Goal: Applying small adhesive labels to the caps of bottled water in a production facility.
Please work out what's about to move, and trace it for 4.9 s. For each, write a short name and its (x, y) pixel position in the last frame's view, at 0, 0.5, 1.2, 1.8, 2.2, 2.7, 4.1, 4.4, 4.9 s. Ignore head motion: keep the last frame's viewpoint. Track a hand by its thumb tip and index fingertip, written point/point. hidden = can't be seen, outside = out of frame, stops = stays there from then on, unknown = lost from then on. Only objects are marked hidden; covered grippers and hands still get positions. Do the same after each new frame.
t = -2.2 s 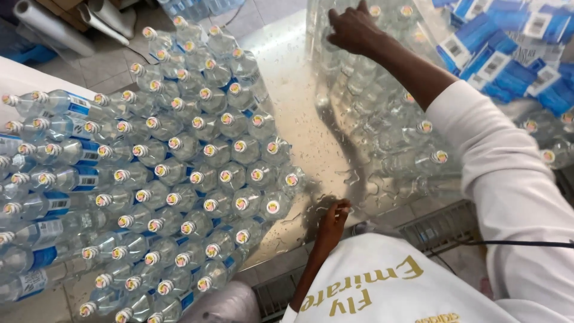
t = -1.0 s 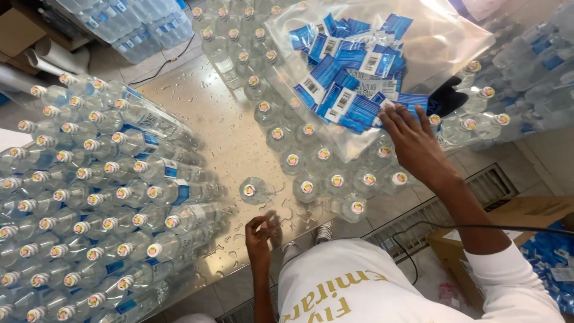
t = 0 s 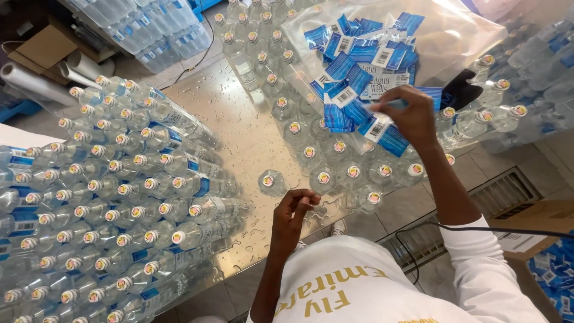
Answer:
blue and white label sleeve: (380, 111) (290, 165) (266, 194) (275, 191) (279, 190) (275, 205) (267, 178) (273, 179) (269, 183)
left hand: (307, 198)/(313, 195) (280, 158)/(288, 159) (254, 179)/(264, 192) (273, 196)/(260, 191) (268, 201)/(264, 199) (261, 204)/(272, 187) (269, 176)/(266, 162) (263, 170)/(268, 163) (259, 178)/(260, 166)
right hand: (373, 106)/(381, 103) (295, 155)/(304, 154) (268, 205)/(268, 182) (279, 191)/(277, 173) (282, 189)/(286, 187) (281, 202)/(274, 174) (282, 183)/(282, 170) (280, 186)/(283, 172) (278, 179)/(271, 172)

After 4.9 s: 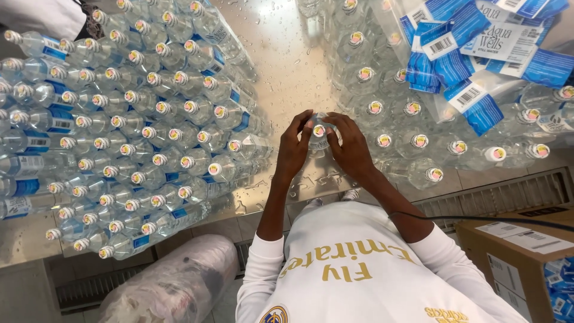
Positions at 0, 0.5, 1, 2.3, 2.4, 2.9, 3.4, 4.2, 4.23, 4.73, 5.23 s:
clear water bottle: (319, 135) (319, 136) (320, 135) (318, 135) (319, 135) (319, 134) (319, 135) (296, 109) (291, 103) (230, 46) (226, 51)
blue and white label sleeve: (319, 132) (320, 140) (320, 142) (316, 145) (316, 146) (317, 145) (318, 148) (304, 121) (300, 115) (242, 62) (246, 62)
left hand: (310, 124)/(312, 111) (306, 128)/(313, 114) (306, 126)/(314, 114) (299, 128)/(313, 115) (300, 128)/(313, 115) (296, 134)/(304, 121) (303, 141)/(304, 138) (292, 145)/(283, 134) (293, 149)/(284, 137) (293, 168)/(288, 154) (297, 181)/(296, 168)
right hand: (329, 130)/(324, 120) (327, 138)/(329, 119) (323, 144)/(331, 119) (338, 135)/(332, 120) (339, 135)/(332, 120) (341, 133)/(332, 121) (328, 137)/(329, 116) (292, 100)/(290, 87) (287, 96)/(284, 83) (233, 35)/(215, 11) outside

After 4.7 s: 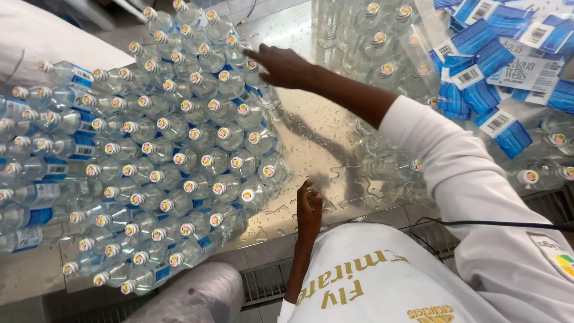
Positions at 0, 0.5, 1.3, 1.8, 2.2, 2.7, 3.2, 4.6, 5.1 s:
clear water bottle: hidden (329, 23) (336, 163) stops
blue and white label sleeve: (504, 131) (504, 131) (504, 131) (510, 135) (443, 185) (326, 213) (333, 215) (344, 169) (346, 155)
left hand: (318, 196)/(311, 182) (322, 208)/(319, 195) (350, 188)/(324, 171) (355, 208)/(339, 193) (428, 204)/(391, 166) (311, 190)/(329, 204) (327, 193)/(325, 196) (329, 147)/(331, 143) (334, 150)/(344, 140)
right hand: (262, 70)/(246, 48) (321, 3)/outside (338, 172)/(337, 154) (504, 150)/(493, 133) (443, 188)/(439, 175) (326, 228)/(327, 225) (344, 198)/(345, 192) (355, 171)/(349, 171) (351, 163)/(347, 152)

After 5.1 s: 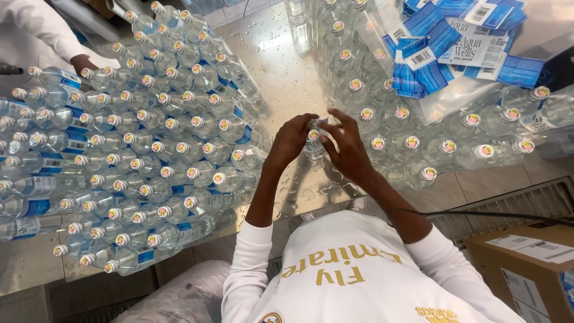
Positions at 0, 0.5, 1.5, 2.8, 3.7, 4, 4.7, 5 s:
clear water bottle: (314, 137) (313, 139) (313, 138) (315, 139) (314, 142) (312, 142) (243, 90) (239, 89)
blue and white label sleeve: (317, 128) (313, 136) (314, 146) (315, 150) (315, 156) (313, 158) (252, 103) hidden
left hand: (309, 126)/(318, 117) (302, 132)/(311, 118) (300, 141)/(301, 125) (295, 141)/(301, 127) (297, 151)/(298, 143) (297, 148)/(296, 146) (280, 182)/(279, 171) (296, 182)/(298, 173)
right hand: (322, 136)/(318, 126) (316, 146)/(323, 145) (329, 132)/(320, 125) (331, 130)/(320, 127) (330, 151)/(328, 133) (307, 160)/(324, 136) (256, 113)/(259, 82) (341, 106)/(335, 95)

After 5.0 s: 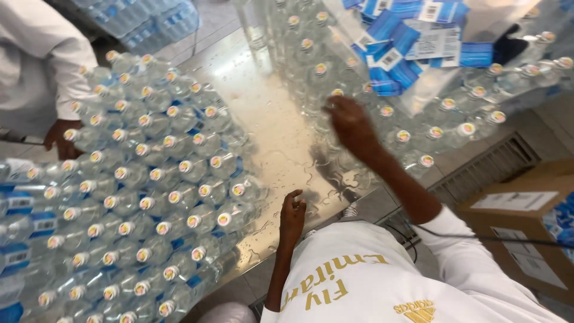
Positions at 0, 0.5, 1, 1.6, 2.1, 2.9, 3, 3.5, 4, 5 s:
blue and white label sleeve: (394, 54) (400, 72) outside (316, 183) (299, 203) (316, 185) (308, 185) (314, 185) (314, 186) (333, 182)
clear water bottle: (372, 150) (372, 150) (372, 150) (372, 150) (326, 166) (304, 165) stops
left hand: (304, 201)/(302, 191) (336, 192)/(335, 185) (338, 190)/(339, 185) (312, 178)/(305, 174) (301, 197)/(281, 191) (317, 182)/(310, 181) (304, 179)/(316, 183) (305, 185)/(317, 182) (288, 176)/(313, 181) (329, 183)/(312, 186)
right hand: (331, 117)/(323, 109) (395, 77)/(399, 77) outside (360, 159)/(361, 141) (322, 169)/(322, 157) (322, 173)/(333, 169) (323, 192)/(333, 187) (320, 197)/(329, 198) (330, 189)/(328, 175) (339, 175)/(337, 171)

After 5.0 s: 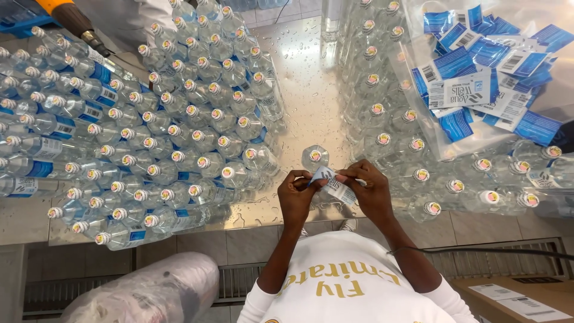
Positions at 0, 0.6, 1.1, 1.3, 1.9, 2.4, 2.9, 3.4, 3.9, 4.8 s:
blue and white label sleeve: (334, 184) (335, 180) (320, 165) (315, 155) (313, 151) (314, 157) (315, 161) stops
left hand: (328, 181)/(312, 177) (333, 180)/(315, 175) (311, 161)/(308, 150) (304, 147)/(305, 135) (308, 154)/(311, 142) (300, 150)/(306, 143) (303, 150)/(305, 141) (301, 155)/(306, 143) (299, 152)/(307, 144) (306, 163)/(306, 145)
right hand: (339, 177)/(339, 172) (343, 172)/(342, 168) (328, 181)/(330, 182) (322, 178)/(327, 176) (319, 175)/(318, 168) (325, 158)/(324, 147) (325, 150)/(319, 140) (326, 157)/(322, 145) (324, 151)/(318, 141) (318, 171)/(323, 148)

